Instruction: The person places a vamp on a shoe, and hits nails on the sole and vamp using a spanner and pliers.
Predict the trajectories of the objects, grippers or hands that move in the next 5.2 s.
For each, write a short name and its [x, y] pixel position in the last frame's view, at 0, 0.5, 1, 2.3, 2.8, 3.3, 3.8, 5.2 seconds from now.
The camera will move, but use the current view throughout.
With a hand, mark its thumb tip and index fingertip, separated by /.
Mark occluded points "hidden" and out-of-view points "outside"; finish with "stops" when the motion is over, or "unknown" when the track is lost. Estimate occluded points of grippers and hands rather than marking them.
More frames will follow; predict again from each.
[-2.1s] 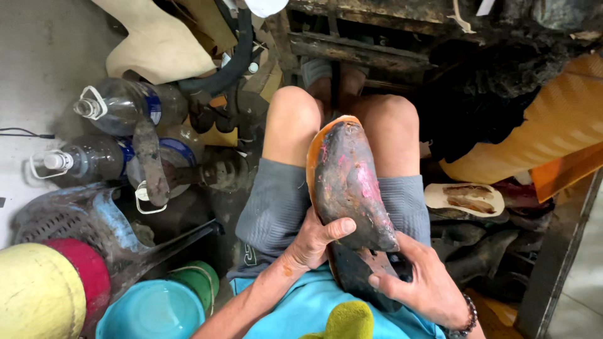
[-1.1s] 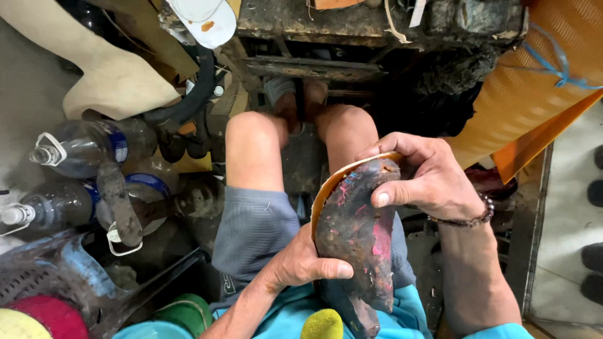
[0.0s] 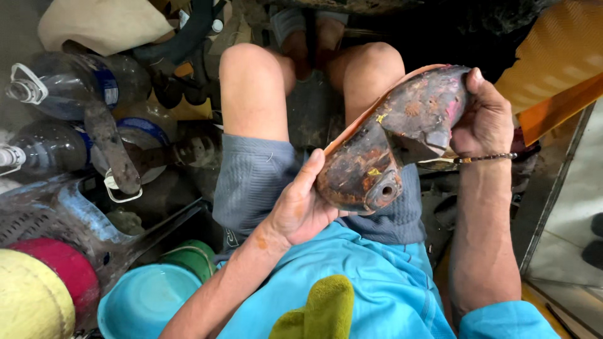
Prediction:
dark shoe last with tan insole: [391, 137] [383, 137] [333, 145] [343, 152] [362, 145] [339, 146] [342, 151] [335, 126]
left hand: [319, 153]/[356, 145] [292, 164]/[341, 150] [237, 166]/[273, 153] [239, 169]/[279, 165] [247, 184]/[294, 144] [266, 189]/[270, 143] [258, 210]/[263, 126] [348, 174]/[385, 93]
right hand: [471, 74]/[465, 75] [477, 86]/[464, 88] [433, 124]/[440, 97] [439, 140]/[452, 100] [441, 123]/[428, 97] [437, 133]/[444, 102] [433, 161]/[492, 100] [431, 125]/[428, 130]

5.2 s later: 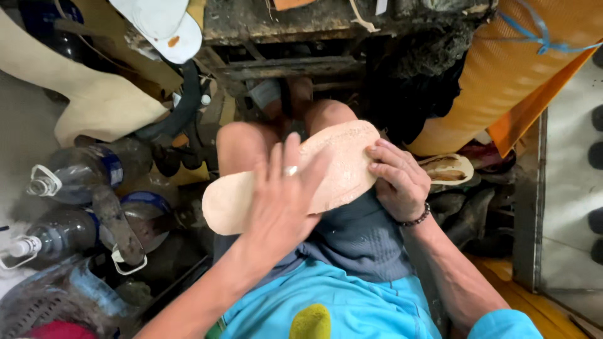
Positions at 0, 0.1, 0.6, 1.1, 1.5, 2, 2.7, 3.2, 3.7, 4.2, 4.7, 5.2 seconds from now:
dark shoe last with tan insole: [297, 179] [297, 181] [296, 175] [334, 225] [321, 223] [324, 226] [345, 180] [342, 176] [328, 173] [331, 165] [324, 178] [292, 157]
left hand: [320, 216]/[329, 147] [334, 212]/[348, 138] [326, 207]/[347, 135] [330, 255]/[358, 189] [317, 238]/[335, 200] [316, 244]/[338, 208] [292, 201]/[334, 199] [278, 218]/[309, 192] [278, 231]/[285, 186] [294, 224]/[265, 187] [283, 251]/[252, 184] [242, 199]/[217, 191]
right hand: [375, 165]/[375, 169] [378, 167]/[377, 170] [379, 168]/[382, 158] [360, 220]/[347, 157] [343, 196]/[339, 156] [353, 192]/[351, 157] [391, 107]/[387, 110] [387, 110]/[384, 112] [391, 112]/[384, 114] [394, 119]/[396, 122] [407, 153]/[403, 126] [371, 146]/[379, 141]

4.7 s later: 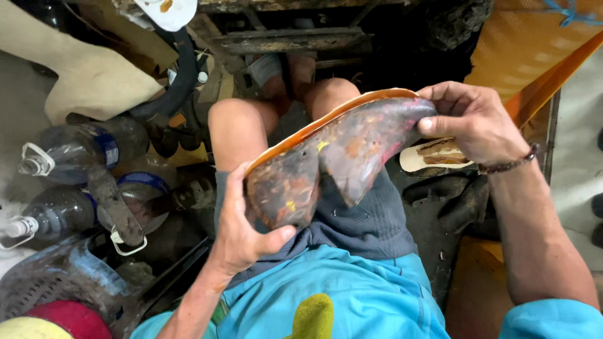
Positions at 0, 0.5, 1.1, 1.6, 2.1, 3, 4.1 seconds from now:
dark shoe last with tan insole: [332, 155] [298, 132] [299, 149] [307, 152] [304, 155] [299, 157] [298, 162]
left hand: [289, 231]/[255, 161] [244, 176]/[218, 167] [331, 194]/[354, 140] [333, 190]/[373, 134] [337, 182]/[371, 132] [345, 167]/[372, 129] outside
right hand: [420, 130]/[417, 101] [382, 122]/[391, 117] [387, 142]/[389, 142] [406, 133]/[424, 113] [390, 124]/[396, 119] [362, 60]/[366, 49] [347, 72]/[356, 60]

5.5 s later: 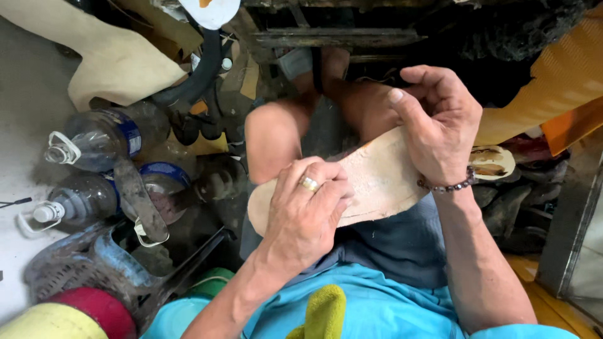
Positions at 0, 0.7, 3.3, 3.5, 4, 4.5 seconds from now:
dark metal lasting pliers: hidden hidden hidden [527, 110] [418, 238] [378, 221]
left hand: [350, 192]/[345, 194] [344, 190]/[344, 193] stops
right hand: [395, 87]/[408, 75] [394, 88]/[408, 75] outside [455, 172]/[437, 176] [384, 275]/[382, 276] [360, 250]/[386, 268]

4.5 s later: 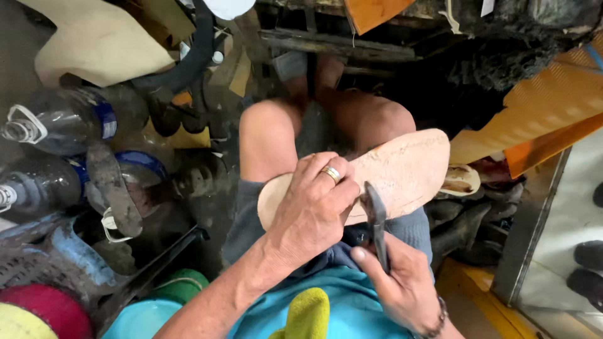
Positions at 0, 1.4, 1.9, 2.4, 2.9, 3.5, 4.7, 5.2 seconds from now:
dark metal lasting pliers: [376, 224] [457, 253] [375, 222] [409, 232] [386, 222] [464, 295] [385, 233] [460, 147]
left hand: [351, 188]/[349, 194] [347, 187]/[345, 194] [348, 188]/[346, 196] [348, 188]/[344, 192] [342, 208]/[359, 144] [342, 204]/[357, 137] [350, 210]/[356, 134] [361, 201]/[373, 169]
right hand: [358, 252]/[381, 270] [401, 271]/[405, 283] [363, 260]/[371, 263] [375, 263]/[379, 268] [367, 255]/[385, 269] [389, 283]/[387, 278] [369, 245]/[377, 251] [426, 175]/[452, 195]

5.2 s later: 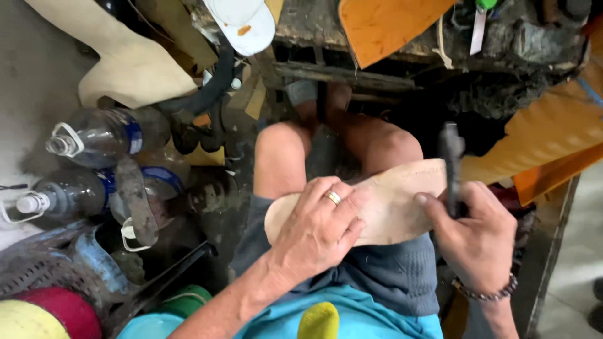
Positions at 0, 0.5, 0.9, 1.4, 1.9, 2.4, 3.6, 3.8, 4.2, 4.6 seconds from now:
dark shoe last with tan insole: [363, 209] [352, 214] [351, 214] [352, 211] [353, 215] [353, 216] [349, 211] [345, 213] [349, 212] [350, 207]
dark metal lasting pliers: [452, 171] [433, 166] [435, 166] [435, 167] [438, 175] [436, 178] [428, 164] [423, 165] stops
left hand: [360, 216]/[369, 187] [297, 99]/[301, 104] [290, 21]/[285, 13] [289, 18]/outside outside [289, 12]/outside outside [274, 61]/[292, 53] [356, 146]/[365, 139] [401, 196]/[405, 200]
right hand: [422, 196]/[446, 215] [411, 194]/[444, 208] [410, 189]/[433, 197] [409, 187]/[423, 185] [411, 198]/[428, 196] [410, 203]/[430, 205] [402, 188]/[425, 194] [402, 192]/[432, 202] [397, 193]/[429, 203] [414, 202]/[433, 204]

